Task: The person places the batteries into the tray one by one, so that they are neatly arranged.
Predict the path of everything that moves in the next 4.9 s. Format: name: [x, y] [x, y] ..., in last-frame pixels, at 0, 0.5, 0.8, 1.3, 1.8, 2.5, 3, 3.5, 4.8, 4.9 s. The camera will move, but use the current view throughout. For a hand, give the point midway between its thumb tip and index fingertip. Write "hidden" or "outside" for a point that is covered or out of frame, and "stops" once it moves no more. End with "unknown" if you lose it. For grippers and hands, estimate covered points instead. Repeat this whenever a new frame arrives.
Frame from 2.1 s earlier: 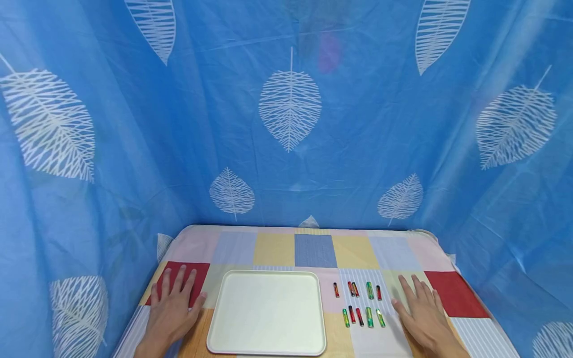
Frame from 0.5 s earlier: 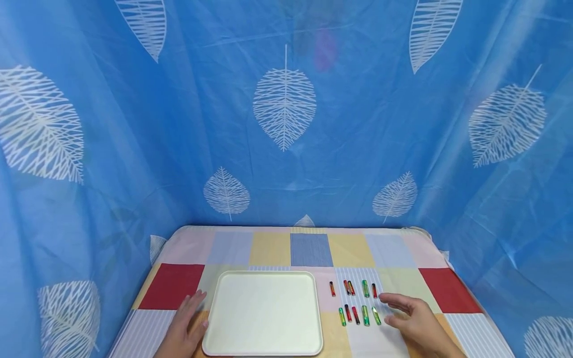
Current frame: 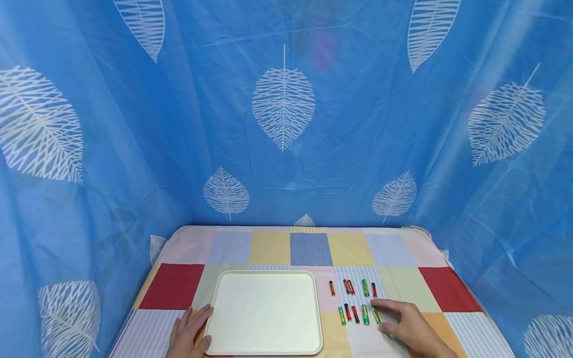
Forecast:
green battery: [376, 316] [376, 315] [376, 315] [374, 309] [351, 304] [308, 296] [283, 291] [254, 291] [220, 304] [218, 303]
right hand: [376, 318] [375, 318] [374, 318] [373, 313] [350, 305] [309, 298] [283, 292] [254, 293] [216, 306] [215, 306]

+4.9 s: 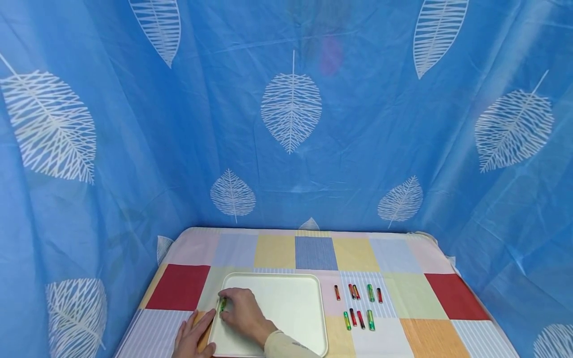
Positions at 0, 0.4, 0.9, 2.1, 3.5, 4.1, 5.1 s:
right hand: [220, 307] [219, 307] [220, 307] [243, 304] [315, 301] [339, 304] [373, 317]

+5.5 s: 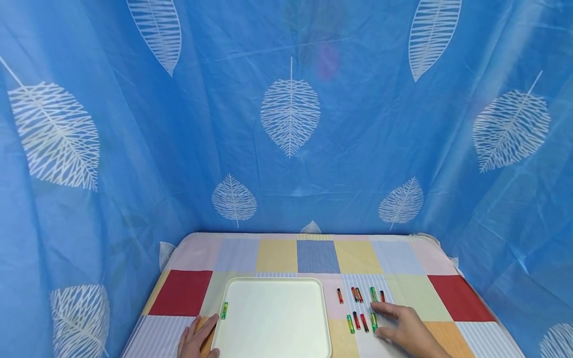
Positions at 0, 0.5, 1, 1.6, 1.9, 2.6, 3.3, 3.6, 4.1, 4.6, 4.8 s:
green battery: [374, 322] [375, 321] [376, 320] [360, 316] [345, 316] [301, 307] [268, 301] [255, 301] [237, 307] [229, 310] [228, 310]
right hand: [374, 322] [372, 324] [373, 323] [357, 319] [343, 316] [300, 309] [267, 304] [253, 303] [234, 309] [226, 312] [225, 313]

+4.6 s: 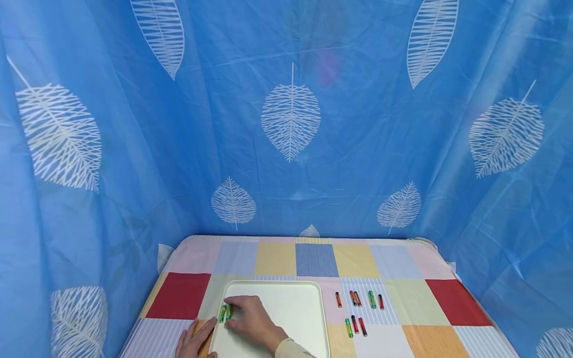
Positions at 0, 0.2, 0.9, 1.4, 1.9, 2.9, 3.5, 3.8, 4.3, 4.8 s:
red and black battery: [363, 326] [363, 326] [363, 326] [363, 326] [363, 326] [363, 326] [363, 326] [363, 326] [365, 326] [353, 318]
right hand: [225, 315] [223, 315] [225, 318] [246, 315] [271, 309] [337, 311] [360, 325] [362, 329] [362, 329] [351, 321]

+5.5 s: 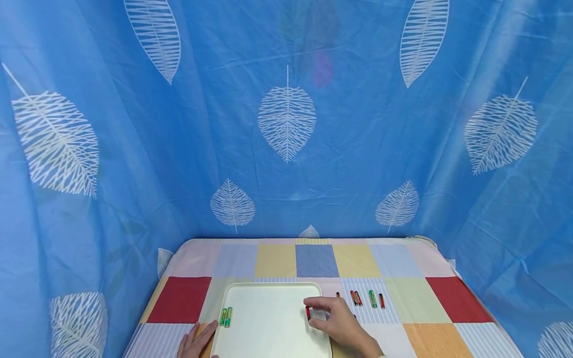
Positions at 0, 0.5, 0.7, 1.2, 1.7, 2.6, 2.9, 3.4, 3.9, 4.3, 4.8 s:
red and black battery: [308, 312] [279, 308] [267, 308] [244, 311] [234, 314] stops
right hand: [308, 314] [277, 310] [267, 310] [242, 313] [231, 317] [228, 317] [235, 315] [254, 315] [278, 315] [299, 317] [329, 317]

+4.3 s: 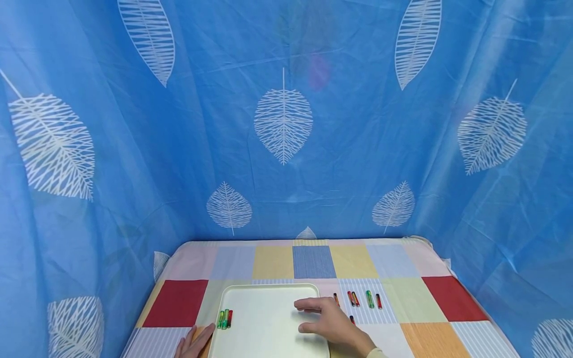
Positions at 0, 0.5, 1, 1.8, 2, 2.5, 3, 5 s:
red and black battery: [352, 320] [352, 320] [352, 320] [354, 323] [353, 324] [346, 320] [323, 316] [243, 311]
right hand: [297, 319] [327, 319] [348, 322] [352, 327] [352, 327] [346, 322] [323, 317] [242, 313]

